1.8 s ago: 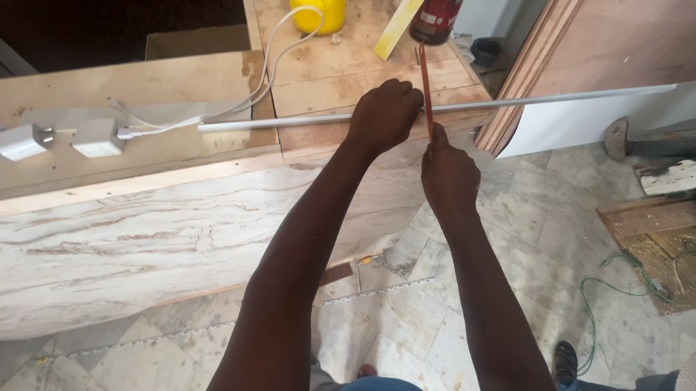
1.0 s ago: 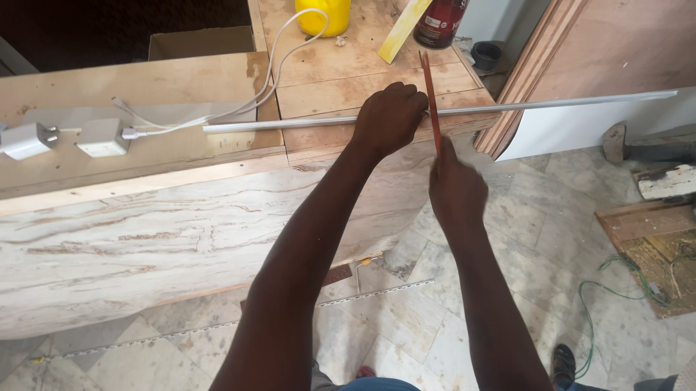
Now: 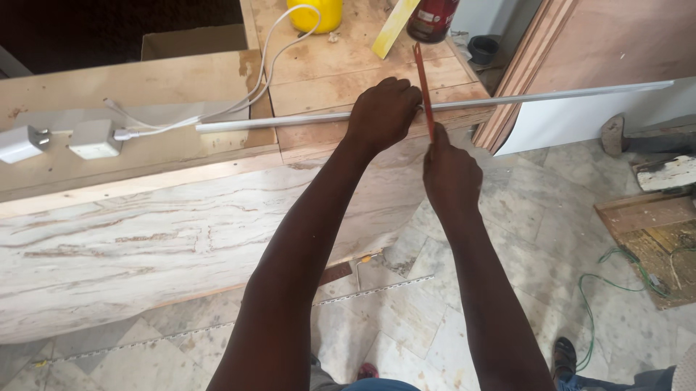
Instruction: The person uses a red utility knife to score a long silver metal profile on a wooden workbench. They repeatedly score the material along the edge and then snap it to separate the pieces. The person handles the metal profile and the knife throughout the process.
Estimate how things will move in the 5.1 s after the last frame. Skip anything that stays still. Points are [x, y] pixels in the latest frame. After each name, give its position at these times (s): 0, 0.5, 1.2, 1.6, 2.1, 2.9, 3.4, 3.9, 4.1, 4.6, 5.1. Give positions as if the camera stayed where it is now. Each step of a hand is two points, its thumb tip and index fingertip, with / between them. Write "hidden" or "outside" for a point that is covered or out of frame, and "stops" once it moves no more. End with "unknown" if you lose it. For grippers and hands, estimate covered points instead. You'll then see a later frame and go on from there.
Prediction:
red hacksaw blade: [425, 96] [427, 115] [427, 117] [427, 111] [430, 112] [424, 96] [427, 114] [429, 118] [425, 99] [429, 124] [426, 95]
right hand: [430, 149]/[439, 123] [433, 172]/[441, 147] [431, 173]/[440, 146] [433, 168]/[440, 143] [433, 165]/[441, 142] [427, 147]/[435, 124] [429, 169]/[438, 142] [432, 173]/[442, 149] [427, 157]/[438, 131] [431, 180]/[438, 155] [429, 146]/[438, 123]

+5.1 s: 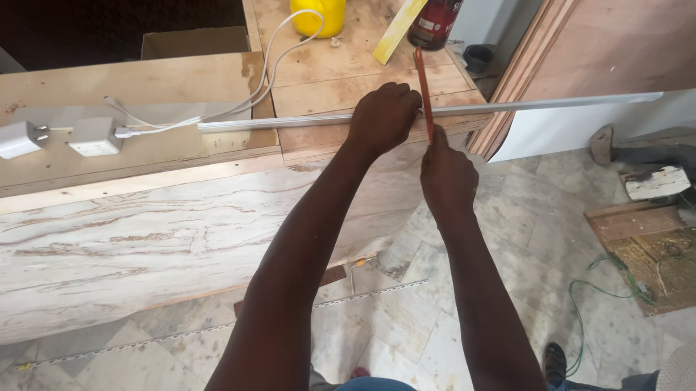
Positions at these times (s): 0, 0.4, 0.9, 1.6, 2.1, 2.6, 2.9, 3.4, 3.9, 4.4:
red hacksaw blade: [426, 99] [424, 97] [427, 129] [428, 120] [430, 124] [425, 114] [426, 102] [426, 109] [428, 121] [425, 102]
right hand: [429, 149]/[437, 127] [424, 151]/[434, 128] [427, 185]/[437, 158] [430, 175]/[439, 150] [431, 175]/[439, 152] [429, 166]/[436, 144] [427, 155]/[437, 131] [428, 166]/[436, 142] [430, 174]/[437, 153] [426, 152]/[435, 131]

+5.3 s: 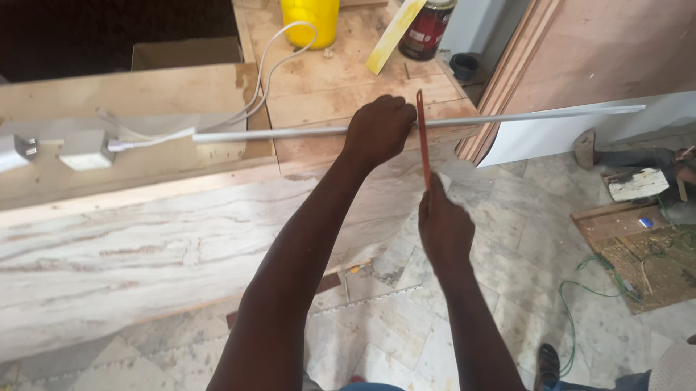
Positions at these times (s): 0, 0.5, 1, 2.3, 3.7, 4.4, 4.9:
red hacksaw blade: [424, 142] [420, 113] [423, 134] [422, 132] [423, 130] [423, 134] [423, 113]
right hand: [425, 196]/[432, 173] [423, 163]/[432, 141] [426, 187]/[434, 163] [423, 186]/[433, 195] [425, 181]/[434, 188] [423, 188]/[433, 193] [427, 160]/[436, 166]

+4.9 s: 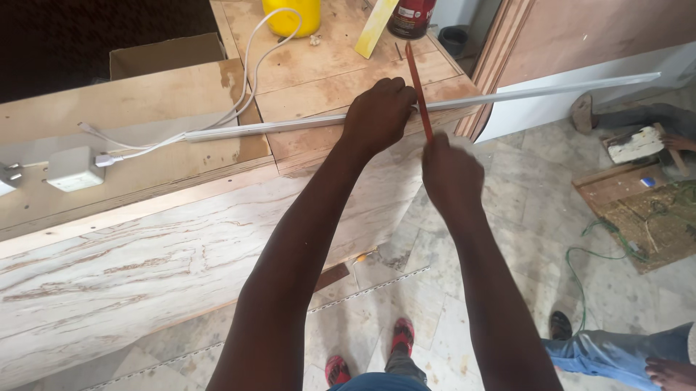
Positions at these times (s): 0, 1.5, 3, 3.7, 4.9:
red hacksaw blade: [420, 96] [419, 97] [431, 125] [422, 122] [418, 99]
right hand: [428, 145]/[437, 150] [425, 146]/[432, 151] [437, 186]/[450, 150] [429, 185]/[438, 144] [425, 164]/[430, 117]

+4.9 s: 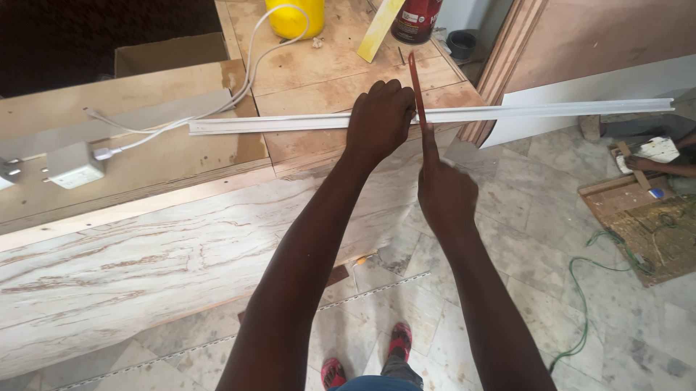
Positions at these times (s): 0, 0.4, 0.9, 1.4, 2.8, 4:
red hacksaw blade: [420, 103] [419, 117] [418, 109] [422, 121] [418, 103] [432, 127]
right hand: [426, 169]/[432, 122] [423, 179]/[429, 133] [424, 171]/[427, 128] [429, 190]/[432, 144] [422, 172]/[428, 127] [437, 193]/[446, 152]

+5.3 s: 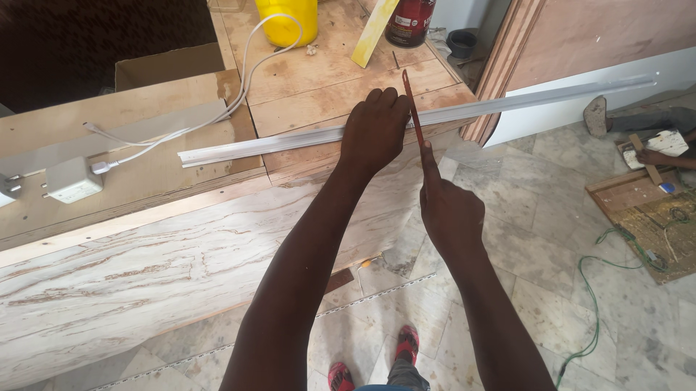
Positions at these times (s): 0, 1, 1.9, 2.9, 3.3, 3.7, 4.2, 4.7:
red hacksaw blade: [416, 119] [416, 121] [417, 125] [414, 111] [414, 115] [413, 113] [409, 100] [415, 127]
right hand: [425, 188]/[430, 143] [427, 183]/[432, 141] [426, 188]/[428, 145] [425, 181]/[426, 137] [422, 190]/[424, 143] [426, 182]/[429, 136] [420, 167]/[420, 120] [425, 196]/[427, 151]

